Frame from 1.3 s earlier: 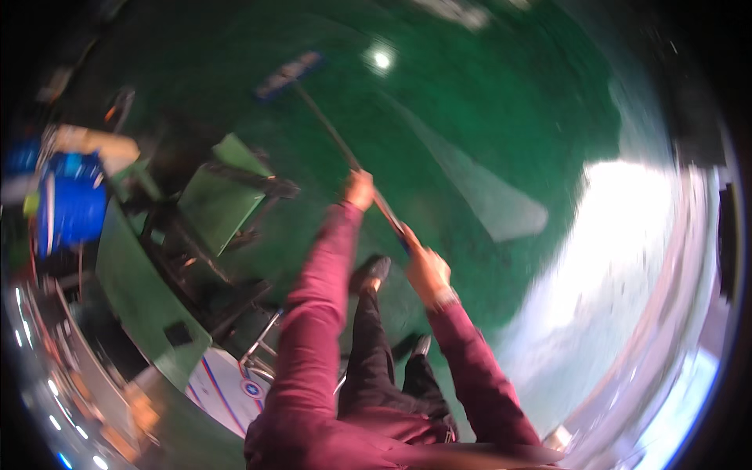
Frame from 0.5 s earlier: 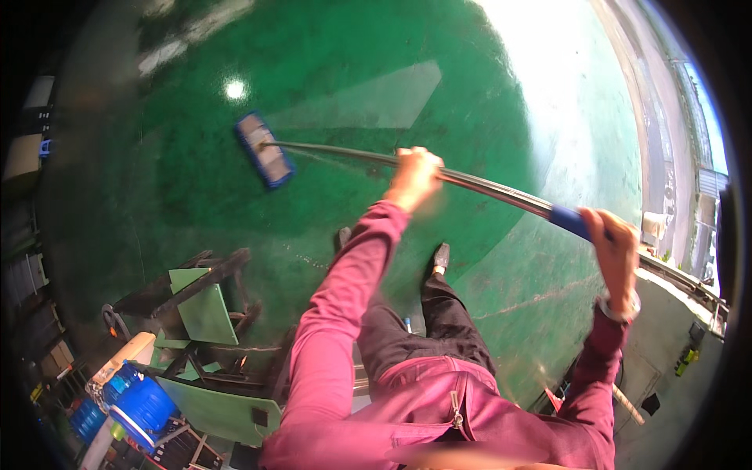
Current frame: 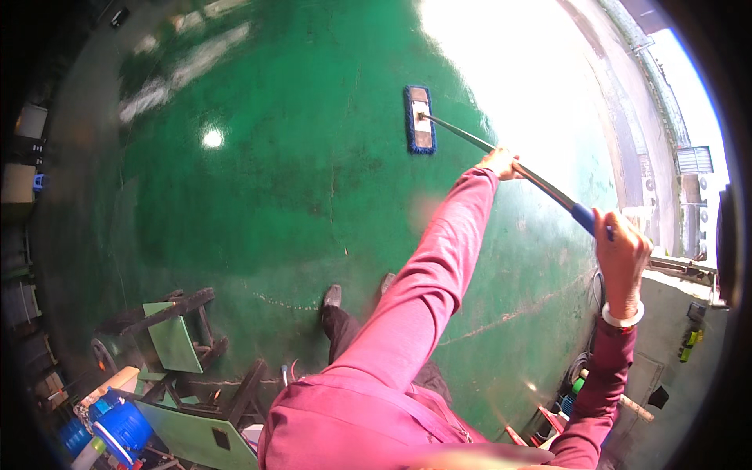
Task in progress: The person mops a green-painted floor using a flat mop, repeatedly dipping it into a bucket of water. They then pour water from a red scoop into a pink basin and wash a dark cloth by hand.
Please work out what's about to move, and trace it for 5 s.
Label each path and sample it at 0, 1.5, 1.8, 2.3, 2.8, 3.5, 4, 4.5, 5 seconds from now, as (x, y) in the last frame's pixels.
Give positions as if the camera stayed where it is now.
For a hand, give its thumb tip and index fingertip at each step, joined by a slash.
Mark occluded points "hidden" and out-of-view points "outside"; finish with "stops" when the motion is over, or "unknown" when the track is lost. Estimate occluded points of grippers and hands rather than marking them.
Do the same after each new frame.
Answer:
blue flat mop with metal handle: (419, 117) (469, 316) (596, 267) (610, 182) (587, 185) (618, 114) (572, 53) (597, 141) (616, 175)
left hand: (521, 176)/(517, 164) (475, 310)/(476, 311) (592, 285)/(593, 286) (607, 241)/(606, 238) (606, 218)/(601, 215) (608, 130)/(609, 130) (595, 64)/(592, 61) (588, 86)/(587, 89) (590, 141)/(592, 143)
right hand: (602, 214)/(612, 230) (589, 326)/(593, 335) (670, 323)/(671, 335) (664, 276)/(665, 283) (659, 214)/(660, 216) (656, 127)/(657, 128) (639, 63)/(639, 63) unknown

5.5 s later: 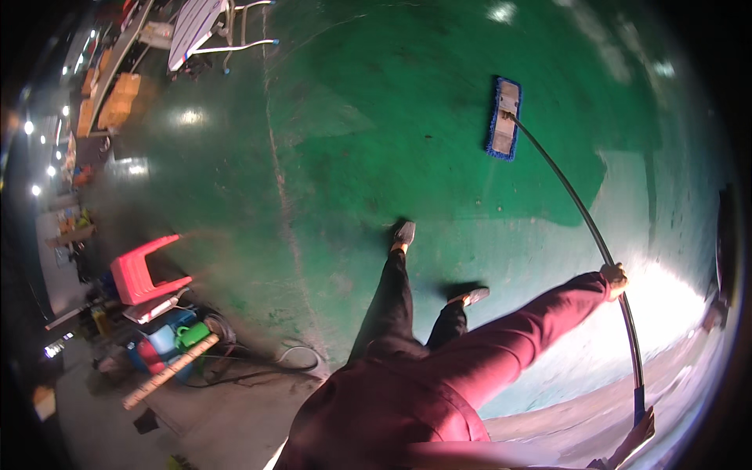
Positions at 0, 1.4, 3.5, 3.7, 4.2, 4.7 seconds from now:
blue flat mop with metal handle: (505, 117) (440, 318) (700, 270) hidden hidden hidden
left hand: (615, 295)/(616, 291) (486, 308)/(485, 309) (667, 259)/(668, 259) (699, 242)/(699, 243) unknown
right hand: (656, 421)/(661, 415) (577, 406)/(575, 410) unknown

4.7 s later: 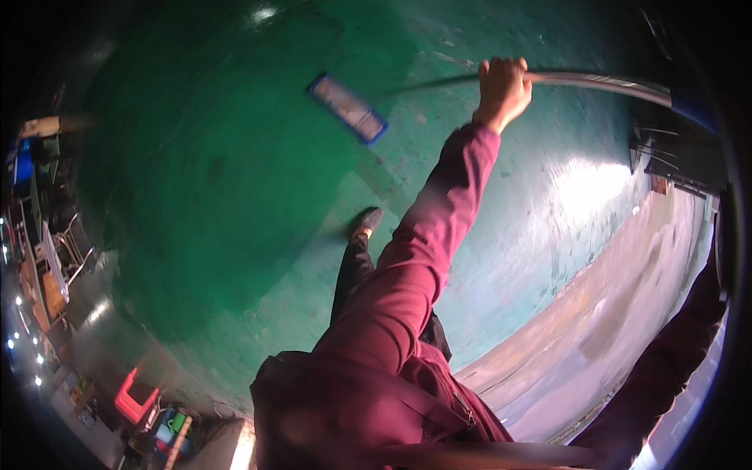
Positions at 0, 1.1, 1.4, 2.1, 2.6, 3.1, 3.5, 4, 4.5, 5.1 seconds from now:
blue flat mop with metal handle: (347, 108) (498, 14) outside outside (515, 95) outside outside outside (598, 66) outside
left hand: (524, 81)/(519, 74) (507, 73)/(509, 70) outside (594, 4)/(588, 2) (511, 135)/(509, 132) (543, 9)/(543, 5) outside (620, 72)/(620, 71) (665, 176)/(664, 174) (576, 41)/(577, 41)

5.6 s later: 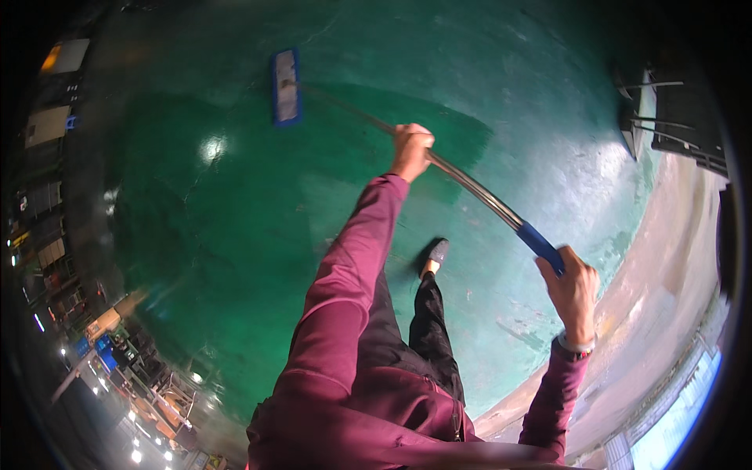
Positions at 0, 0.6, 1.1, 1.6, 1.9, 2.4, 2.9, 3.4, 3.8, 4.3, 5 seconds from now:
blue flat mop with metal handle: (287, 86) (546, 104) (345, 42) (202, 38) (228, 65) (316, 106) (232, 3) outside (588, 14) (596, 54) (457, 71)
left hand: (430, 149)/(427, 148) (618, 266)/(620, 261) (523, 202)/(521, 199) (259, 99)/(261, 93) (361, 157)/(362, 154) (427, 326)/(433, 320) (292, 58)/(291, 47) (472, 67)/(479, 52) (647, 131)/(647, 123) (684, 168)/(681, 159) (463, 159)/(465, 150)
right hand: (543, 258)/(561, 263) (659, 408)/(648, 425) (618, 322)/(613, 336) (296, 139)/(312, 131) (439, 252)/(451, 235) (471, 411)/(487, 396) (320, 91)/(339, 85) (569, 127)/(577, 127) (701, 212)/(703, 217) unknown

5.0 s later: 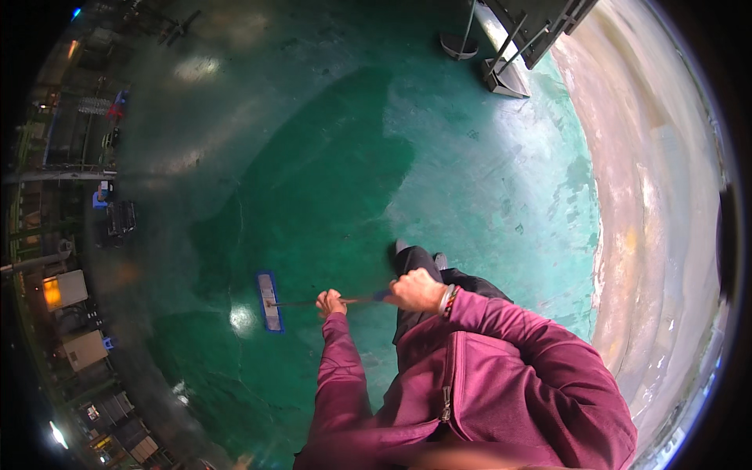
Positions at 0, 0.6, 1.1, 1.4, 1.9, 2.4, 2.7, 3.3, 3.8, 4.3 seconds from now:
blue flat mop with metal handle: (270, 302) (323, 81) (374, 46) (344, 95) (314, 96) outside outside (235, 44) (206, 105) (238, 33)
left hand: (342, 300)/(339, 294) (472, 57)/(466, 46) outside (469, 39)/(460, 43) (367, 120)/(360, 111) outside outside (303, 7)/(302, 7) (261, 117)/(246, 118) (317, 12)/(316, 9)
right hand: (389, 299)/(405, 290) outside unknown

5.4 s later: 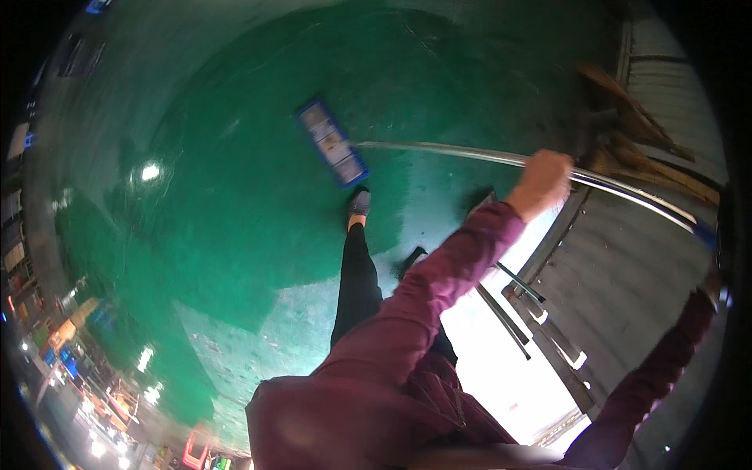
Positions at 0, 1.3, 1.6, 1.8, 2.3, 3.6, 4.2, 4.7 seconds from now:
blue flat mop with metal handle: (331, 143) (498, 177) (426, 147) (324, 143) (187, 210) (326, 410) (293, 422) (420, 418)
left hand: (560, 177)/(558, 174) (578, 293)/(579, 286) (577, 300)/(579, 291) (535, 262)/(537, 258) (268, 234)/(267, 228) (416, 397)/(417, 391) (333, 392)/(332, 392) (458, 450)/(461, 447)
right hand: (721, 233)/(718, 223) (631, 413)/(630, 405) (650, 402)/(657, 394) (650, 351)/(656, 346) (367, 308)/(359, 315) (524, 449)/(527, 441) (401, 458)/(398, 458) outside

